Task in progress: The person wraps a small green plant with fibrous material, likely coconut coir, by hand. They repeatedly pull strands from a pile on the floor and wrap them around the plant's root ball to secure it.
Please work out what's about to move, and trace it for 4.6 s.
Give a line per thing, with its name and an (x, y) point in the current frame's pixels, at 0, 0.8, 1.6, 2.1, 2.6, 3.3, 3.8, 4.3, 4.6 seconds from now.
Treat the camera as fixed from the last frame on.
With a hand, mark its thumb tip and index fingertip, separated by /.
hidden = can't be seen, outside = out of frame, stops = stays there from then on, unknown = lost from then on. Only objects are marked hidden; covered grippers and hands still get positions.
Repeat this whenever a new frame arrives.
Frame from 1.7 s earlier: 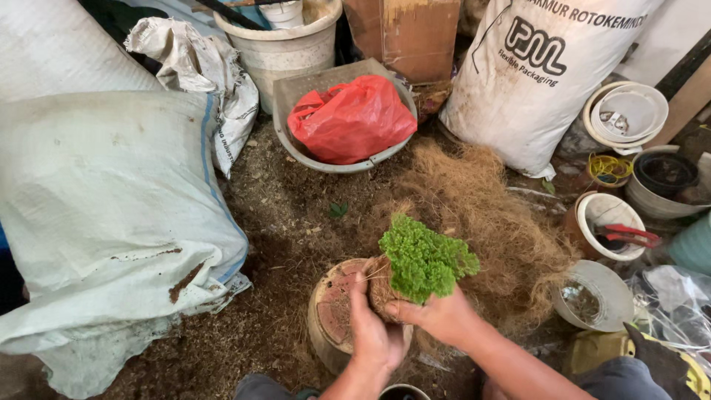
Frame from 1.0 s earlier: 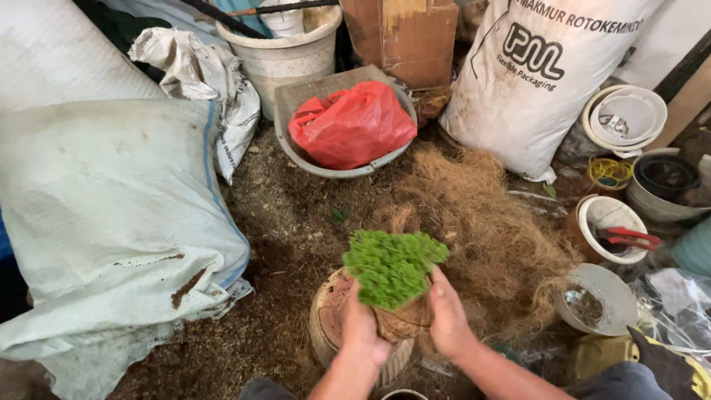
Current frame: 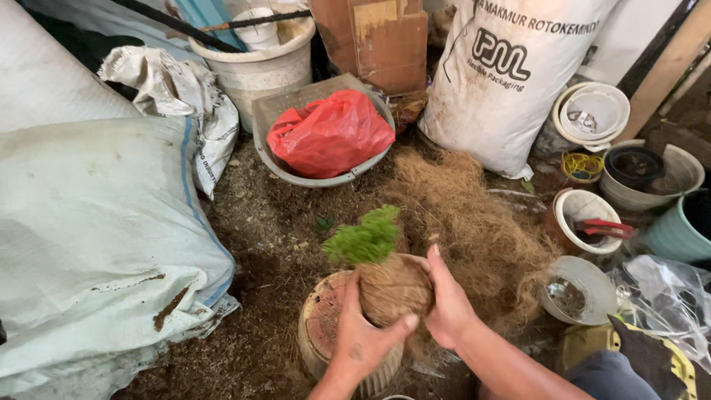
small green plant with coir-wrapped root ball: (389, 276) (378, 282) (355, 305) (340, 299) (340, 303) (376, 335) (300, 291) (298, 301) (340, 325)
left hand: (416, 315)/(369, 264) (366, 302)/(361, 272) (351, 303)/(351, 273) (319, 290)/(340, 265) (324, 300)/(329, 263) (363, 354)/(385, 292) (272, 283)/(302, 253) (262, 292)/(306, 259) (320, 329)/(352, 289)
right hand: (436, 244)/(399, 256) (397, 337)/(392, 263) (423, 333)/(419, 327) (386, 321)/(366, 315) (486, 297)/(483, 307) (564, 190)/(561, 195) (595, 195)/(587, 191) (518, 208)/(520, 195) (411, 298)/(382, 279)

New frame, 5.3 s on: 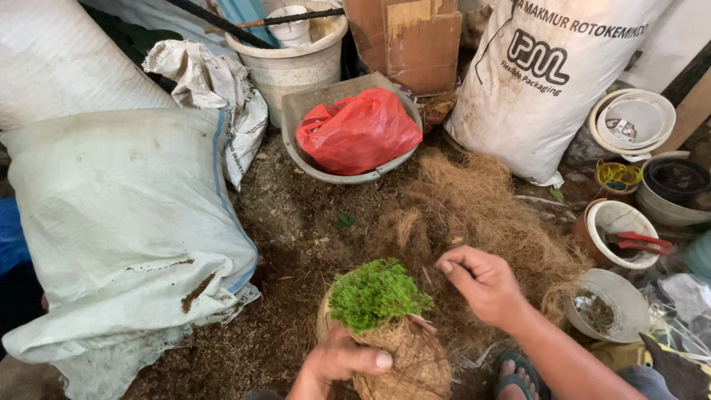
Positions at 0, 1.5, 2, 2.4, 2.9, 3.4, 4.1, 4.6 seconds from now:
small green plant with coir-wrapped root ball: (391, 333) (377, 284) (408, 311) (377, 285) (379, 282) (405, 301) (401, 300) (376, 285)
left hand: (384, 354)/(401, 296) (352, 274)/(376, 264) (388, 294)/(414, 293) (347, 273)/(371, 268) (368, 279)/(368, 294) (389, 292)/(398, 293) (393, 292)/(393, 301) (355, 278)/(374, 280)
right hand: (447, 267)/(440, 269) (397, 357)/(390, 349) (436, 253)/(433, 247) (395, 342)/(387, 336) (408, 351)/(406, 341) (421, 286)/(420, 265) (444, 261)/(442, 256) (398, 363)/(394, 356)

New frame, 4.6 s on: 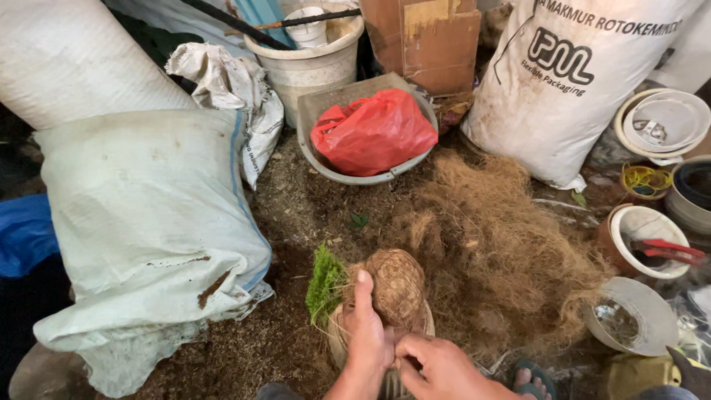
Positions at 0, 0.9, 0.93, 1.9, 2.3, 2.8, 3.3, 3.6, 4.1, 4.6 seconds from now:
small green plant with coir-wrapped root ball: (383, 286) (435, 302) (430, 302) (404, 314) (386, 292) (417, 319) (419, 317) (408, 305) (373, 288) (391, 293)
left hand: (363, 279)/(381, 280) (404, 305)/(416, 299) (401, 300)/(417, 298) (396, 302)/(367, 289) (375, 275)/(372, 273) (407, 306)/(377, 289) (402, 298)/(401, 301) (391, 298)/(415, 276) (339, 278)/(372, 264) (363, 280)/(393, 272)
right hand: (405, 364)/(401, 357) (485, 255)/(480, 257) (480, 260)/(476, 262) (447, 314)/(442, 305) (412, 346)/(402, 340) (440, 279)/(438, 279) (448, 280)/(444, 281) (440, 277)/(433, 277) (404, 381)/(400, 364) (443, 323)/(430, 308)

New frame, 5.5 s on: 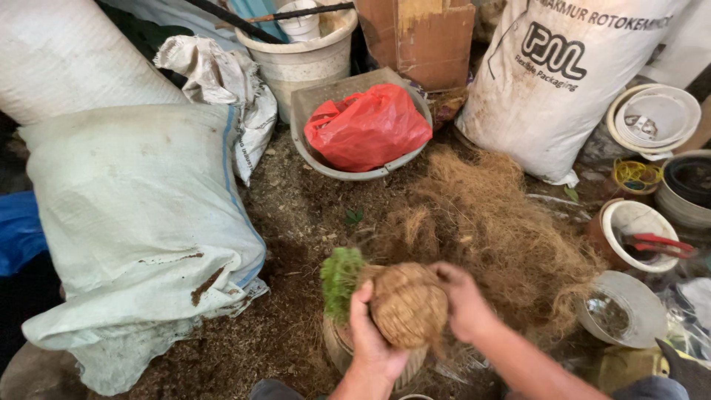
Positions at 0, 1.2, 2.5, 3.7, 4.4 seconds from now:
small green plant with coir-wrapped root ball: (397, 300) (390, 291) (376, 281) (393, 291) (423, 316)
left hand: (368, 283)/(403, 274) (372, 275)/(398, 268) (345, 274)/(381, 258) (364, 273)/(396, 265) (410, 283)/(424, 294)
right hand: (429, 286)/(420, 282) (429, 355)/(424, 348) (392, 379)/(392, 376) (428, 290)/(420, 284) (445, 275)/(440, 269)

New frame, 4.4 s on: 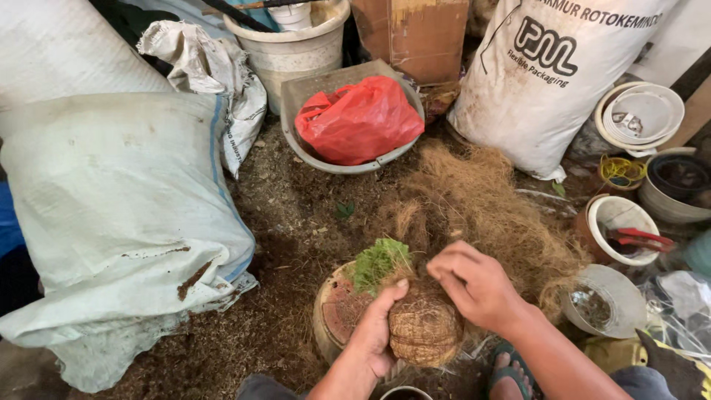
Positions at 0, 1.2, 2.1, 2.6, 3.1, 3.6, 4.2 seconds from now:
small green plant with coir-wrapped root ball: (417, 313) (381, 286) (396, 290) (406, 317) (389, 295) (379, 290) (409, 315)
left hand: (403, 281)/(418, 291) (362, 261)/(389, 263) (383, 275)/(383, 270) (401, 300)/(381, 282) (393, 275)/(367, 272) (368, 270)/(380, 265) (402, 288)/(392, 291)
right hand: (439, 273)/(433, 266) (406, 336)/(397, 328) (404, 352)/(399, 339) (436, 273)/(429, 271) (419, 344)/(416, 338) (406, 356)/(398, 348) (435, 288)/(430, 289)

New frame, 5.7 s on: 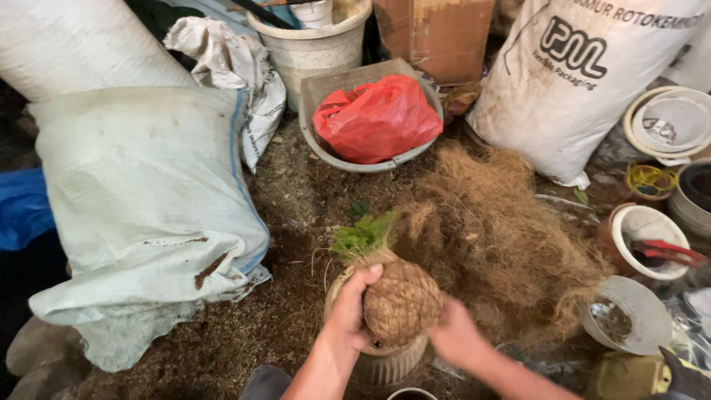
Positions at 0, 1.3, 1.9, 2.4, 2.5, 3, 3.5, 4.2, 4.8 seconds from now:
small green plant with coir-wrapped root ball: (393, 291) (408, 303) (392, 280) (404, 289) (390, 278) (418, 306) (403, 283) (413, 294) (387, 272)
left hand: (378, 270)/(402, 270) (405, 275)/(409, 283) (376, 253)/(387, 259) (384, 267)/(405, 264) (369, 257)/(393, 254) (405, 283)/(399, 282) (392, 269)/(385, 265) (398, 266)/(408, 277) (364, 247)/(389, 252)
right hand: (414, 319)/(410, 294) (447, 282)/(443, 276) (418, 342)/(414, 337) (422, 307)/(420, 285) (417, 336)/(411, 332) (437, 262)/(433, 255) (429, 333)/(426, 328) (441, 267)/(437, 268) (418, 354)/(415, 348)

